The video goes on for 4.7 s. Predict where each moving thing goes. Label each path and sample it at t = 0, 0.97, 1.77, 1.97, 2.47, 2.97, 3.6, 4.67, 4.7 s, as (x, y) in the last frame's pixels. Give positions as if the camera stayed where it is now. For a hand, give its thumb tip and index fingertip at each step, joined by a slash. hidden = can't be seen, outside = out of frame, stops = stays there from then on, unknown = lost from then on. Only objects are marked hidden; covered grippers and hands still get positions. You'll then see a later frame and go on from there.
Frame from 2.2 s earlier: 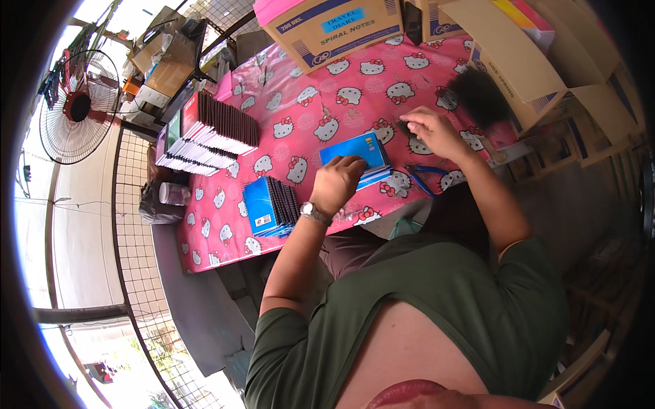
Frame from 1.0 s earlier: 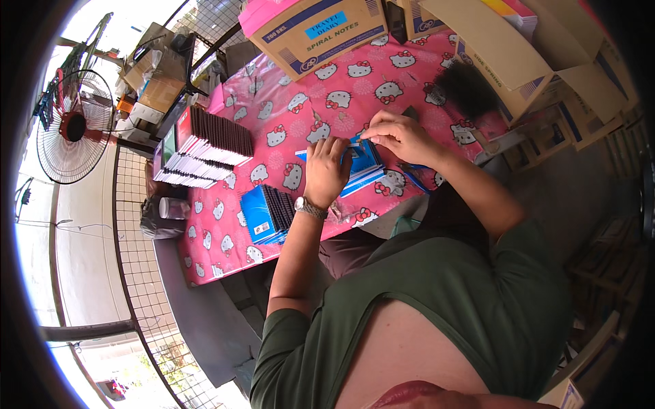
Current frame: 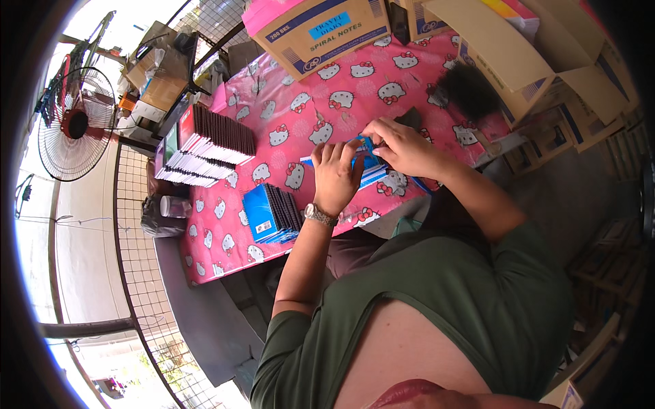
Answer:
flat gray-green stone: (410, 119) (378, 137) (356, 138) (355, 139) (405, 138) (395, 136) stops
blue-handled pliers: (420, 183) (420, 183) (420, 183) (420, 183) (420, 183) (405, 171) (408, 162) (364, 184) (366, 184)
blue notebook: (350, 155) (349, 158) (351, 161) (350, 162) (354, 146) (350, 140) (353, 138) (350, 149) (350, 149)
left hand: (360, 157)/(357, 142) (359, 161)/(347, 149) (334, 160)/(328, 148) (335, 159)/(327, 148) (329, 152)/(324, 145) (336, 160)/(333, 156) (340, 161)/(336, 161) (337, 174)/(334, 166) (333, 175)/(329, 168)
right hand: (370, 148)/(366, 134) (383, 132)/(365, 140) (356, 135)/(340, 141) (356, 138)/(340, 142) (398, 120)/(400, 117) (397, 175)/(397, 155) (405, 174)/(403, 153) (377, 176)/(366, 182) (380, 176)/(368, 180)

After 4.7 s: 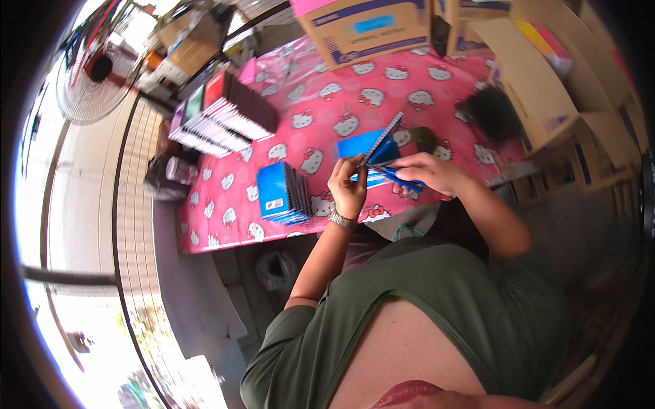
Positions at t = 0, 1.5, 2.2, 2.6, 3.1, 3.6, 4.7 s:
flat gray-green stone: (424, 139) (424, 139) hidden hidden hidden (429, 148) (394, 137)
blue-handled pliers: (396, 177) (439, 180) stops
blue notebook: (382, 142) (271, 188) stops
blue notebook: (361, 149) (380, 146) (379, 144) (382, 139) (374, 143) (386, 140) (379, 145)
left hand: (357, 164)/(355, 157) (372, 161)/(374, 158) (361, 140)/(369, 133) (378, 142)/(376, 135) (387, 148)/(386, 133) (389, 150)/(387, 139) (377, 153)/(369, 140)
right hand: (404, 174)/(391, 176) (454, 102)/(451, 99) (404, 130)/(394, 125) (402, 142)/(398, 136) (398, 142)/(397, 127) (425, 149)/(418, 136) (408, 139)/(394, 134)

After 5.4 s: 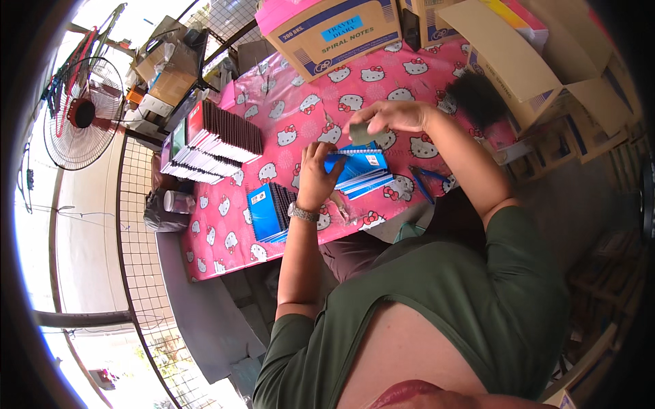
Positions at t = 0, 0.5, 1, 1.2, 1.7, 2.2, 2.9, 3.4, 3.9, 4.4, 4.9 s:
flat gray-green stone: (366, 132) (398, 119) (420, 126) stops
blue-handled pliers: (424, 178) (424, 178) (408, 165) (347, 168) (394, 158) (433, 173) stops
blue notebook: (354, 161) (355, 154) (349, 142) (350, 138) (305, 154) (266, 208) stops
blue notebook: hidden hidden (342, 169) (342, 169) (342, 169) (342, 169) (351, 158) (353, 156) (347, 161) (353, 157) (360, 153)
left hand: (343, 158)/(336, 146) (337, 154)/(332, 146) (331, 152)/(330, 149) (334, 155)/(331, 148) (289, 166)/(285, 155) (259, 194)/(253, 180) (359, 175)/(362, 166) (352, 152)/(352, 143) (361, 159)/(355, 153) (361, 160)/(356, 151) (369, 163)/(366, 152)
right hand: (374, 134)/(358, 135) (395, 132)/(398, 119) (405, 178)/(406, 154) (363, 179)/(354, 153) (393, 166)/(390, 143) (448, 116)/(453, 108) (429, 95)/(424, 89) (382, 136)/(374, 130) (382, 150)/(373, 145) (373, 157)/(368, 141) (382, 133)/(379, 125)

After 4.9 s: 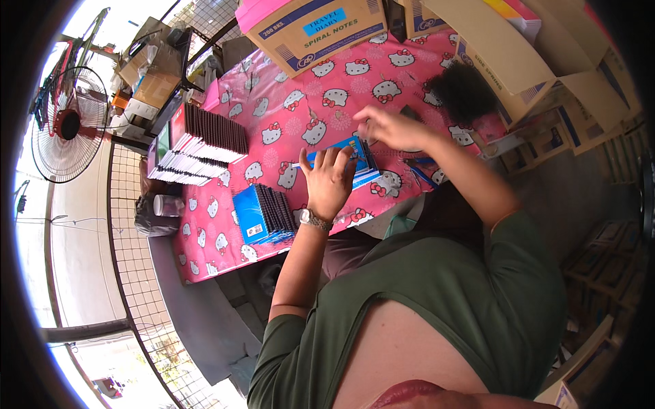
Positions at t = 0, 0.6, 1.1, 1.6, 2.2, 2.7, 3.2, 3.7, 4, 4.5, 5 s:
flat gray-green stone: (409, 115) (359, 136) (347, 137) (342, 133) (364, 115) (431, 139) stops
blue-handled pliers: (420, 168) (420, 168) (420, 168) (420, 168) (420, 168) (412, 166) (340, 171) (337, 175) (382, 173) (391, 173) (391, 173)
blue notebook: (336, 158) (333, 162) (338, 162) (338, 165) (339, 158) (340, 137) (339, 137) (293, 155) (247, 216) stops
blue notebook: hidden hidden hidden hidden hidden (320, 175) (320, 175) (320, 175) (320, 175) (326, 165) (335, 160)
left hand: (352, 162)/(347, 151) (347, 163)/(335, 153) (321, 160)/(317, 150) (326, 161)/(319, 151) (325, 157)/(319, 149) (323, 156)/(322, 150) (327, 160)/(323, 152) (280, 191)/(272, 184) (241, 234)/(234, 234) (349, 178)/(348, 166) (336, 151)/(336, 141)
right hand: (364, 131)/(361, 122) (369, 140)/(345, 142) (357, 139)/(335, 134) (348, 135)/(327, 136) (369, 132)/(363, 114) (419, 172)/(414, 137) (357, 182)/(347, 152) (358, 175)/(351, 159) (393, 153)/(398, 137) (435, 104)/(436, 104) (373, 133)/(357, 129)

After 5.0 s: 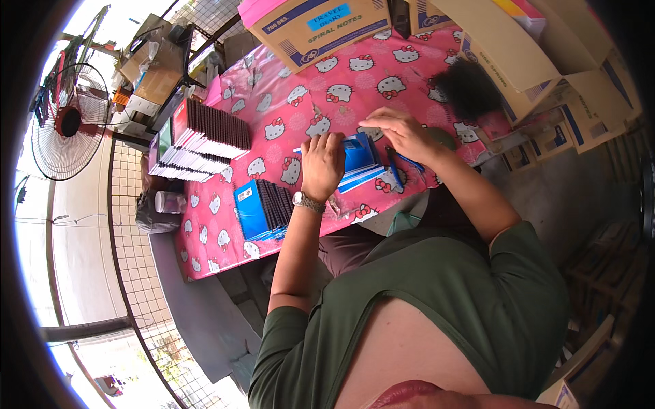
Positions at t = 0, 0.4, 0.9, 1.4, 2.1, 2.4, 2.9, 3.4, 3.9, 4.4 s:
flat gray-green stone: (440, 138) (440, 138) (440, 138) (435, 139) (399, 108) (350, 153) (371, 139) (370, 130) (350, 128) (349, 107)
left hand: (343, 144)/(343, 135) (348, 141)/(344, 135) (357, 148)/(353, 137) (363, 153)/(361, 145) (358, 156)/(347, 141) (354, 160)/(349, 144) (361, 157)/(348, 144) (358, 155)/(344, 142) (338, 148)/(329, 138) (332, 147)/(324, 139)
right hand: (381, 127)/(365, 123) (370, 135)/(357, 129) (367, 148)/(363, 131) (422, 133)/(428, 114) (417, 123)/(410, 115) (372, 134)/(358, 133) (392, 141)/(377, 133) (386, 135)/(375, 130) (375, 117)/(363, 116) (370, 112)/(364, 106)

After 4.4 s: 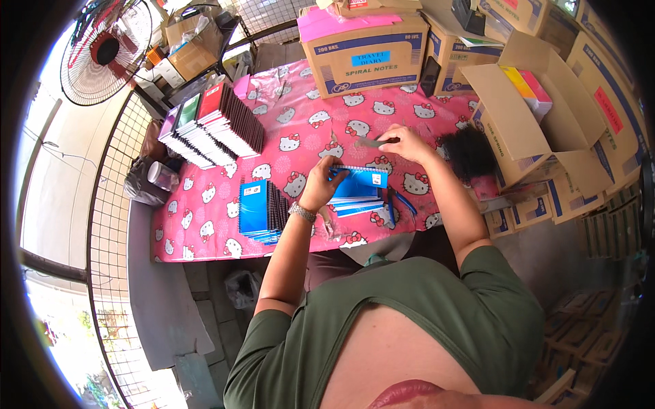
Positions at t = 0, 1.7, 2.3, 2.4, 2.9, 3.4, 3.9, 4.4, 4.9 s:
flat gray-green stone: (369, 142) (405, 155) stops
blue notebook: (359, 180) (254, 189) (255, 200) stops
blue notebook: hidden (352, 182) (344, 184) (345, 183) (340, 183) (337, 179) (337, 158) (354, 204) (352, 184)
left hand: (345, 173)/(339, 163) (273, 169)/(273, 155) (356, 169)/(354, 177) (353, 170)/(352, 177) (343, 174)/(349, 176) (338, 171)/(342, 172) (321, 150)/(328, 152) (358, 210)/(349, 199) (343, 175)/(347, 167)
right hand: (384, 152)/(380, 145) (436, 161)/(441, 155) (388, 200)/(387, 184) (381, 196)/(380, 181) (378, 199)/(375, 174) (375, 197)/(374, 171) (380, 179)/(388, 163) (368, 181)/(378, 168) (384, 170)/(376, 162)

